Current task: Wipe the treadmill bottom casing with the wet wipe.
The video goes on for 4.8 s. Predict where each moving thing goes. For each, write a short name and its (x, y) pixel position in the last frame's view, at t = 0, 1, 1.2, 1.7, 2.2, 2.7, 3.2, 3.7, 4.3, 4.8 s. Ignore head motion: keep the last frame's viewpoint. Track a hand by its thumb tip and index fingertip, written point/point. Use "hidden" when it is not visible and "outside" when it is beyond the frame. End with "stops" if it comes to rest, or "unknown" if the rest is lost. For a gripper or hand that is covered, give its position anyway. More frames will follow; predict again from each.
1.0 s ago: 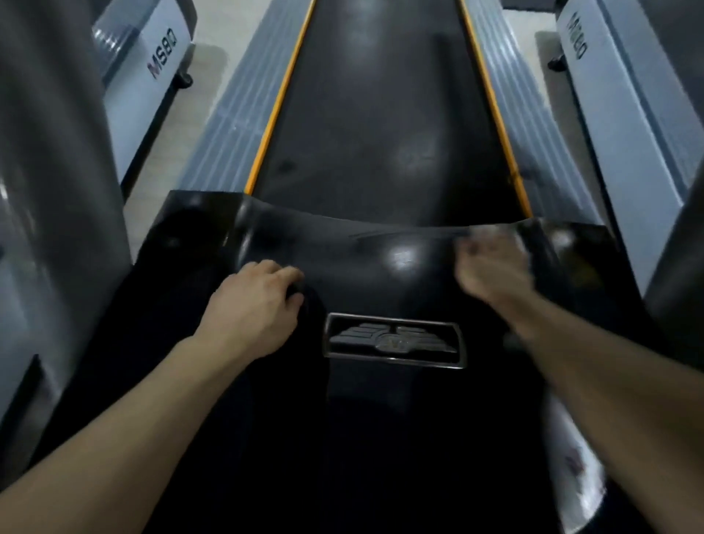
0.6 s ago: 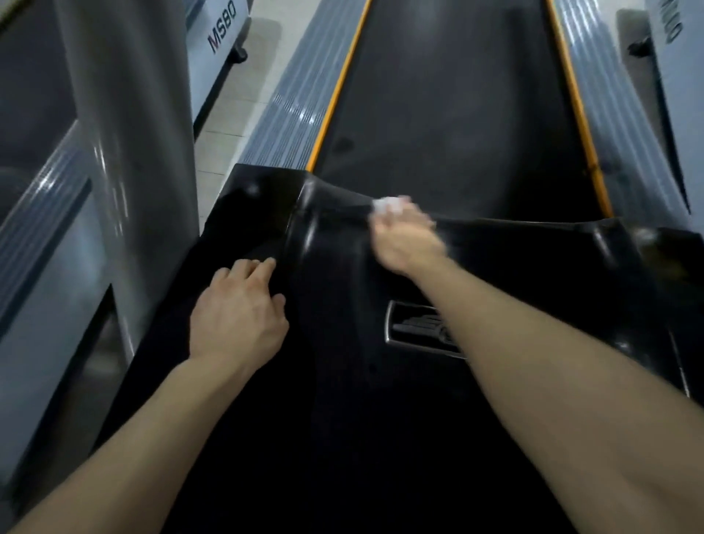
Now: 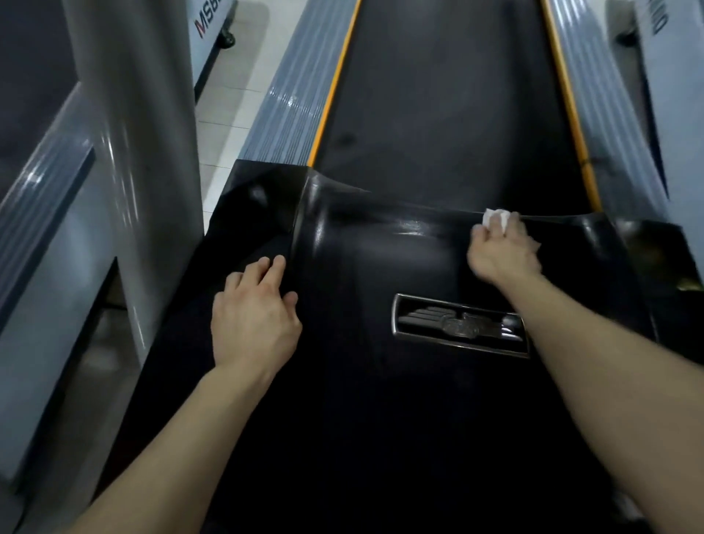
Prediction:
white wet wipe: (497, 219) (337, 307) (444, 353) (521, 376) (638, 526) outside outside hidden hidden hidden
left hand: (290, 290)/(274, 251) (273, 399)/(274, 354) (273, 409)/(268, 364) (321, 464)/(308, 420) outside/(477, 515) outside unknown
right hand: (483, 227)/(500, 226) (342, 333)/(340, 299) (446, 390)/(439, 338) (523, 408)/(510, 358) outside/(628, 502) outside unknown

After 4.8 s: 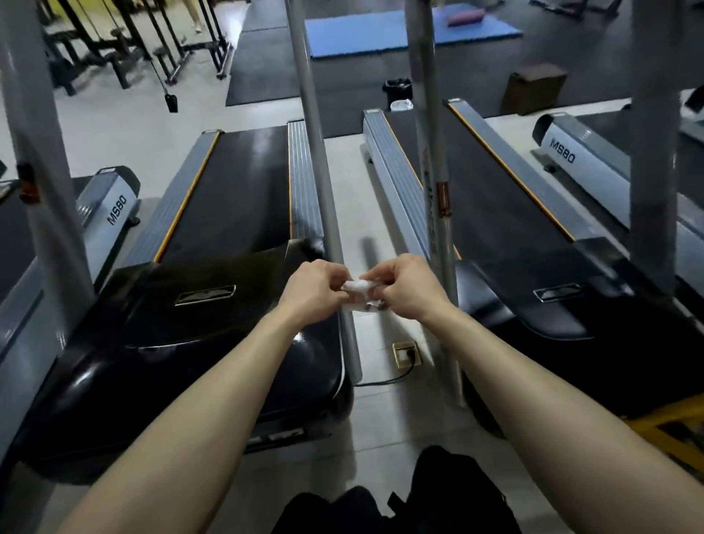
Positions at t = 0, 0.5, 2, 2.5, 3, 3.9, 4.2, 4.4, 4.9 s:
white wet wipe: (360, 291) (423, 244) hidden hidden hidden (367, 25) (374, 16) (377, 16) (388, 17)
left hand: (353, 296)/(346, 296) (379, 250)/(381, 240) (339, 83)/(333, 85) (350, 77)/(348, 80) (343, 58)/(341, 60) (343, 23)/(342, 25) (346, 17)/(346, 19) (354, 12)/(355, 14) (366, 10)/(367, 12)
right hand: (374, 293)/(363, 285) (439, 238)/(419, 235) (373, 68)/(371, 76) (377, 52)/(373, 46) (367, 57)/(363, 51) (370, 25)/(369, 24) (376, 15)/(376, 15) (379, 16)/(378, 14) (389, 18)/(391, 16)

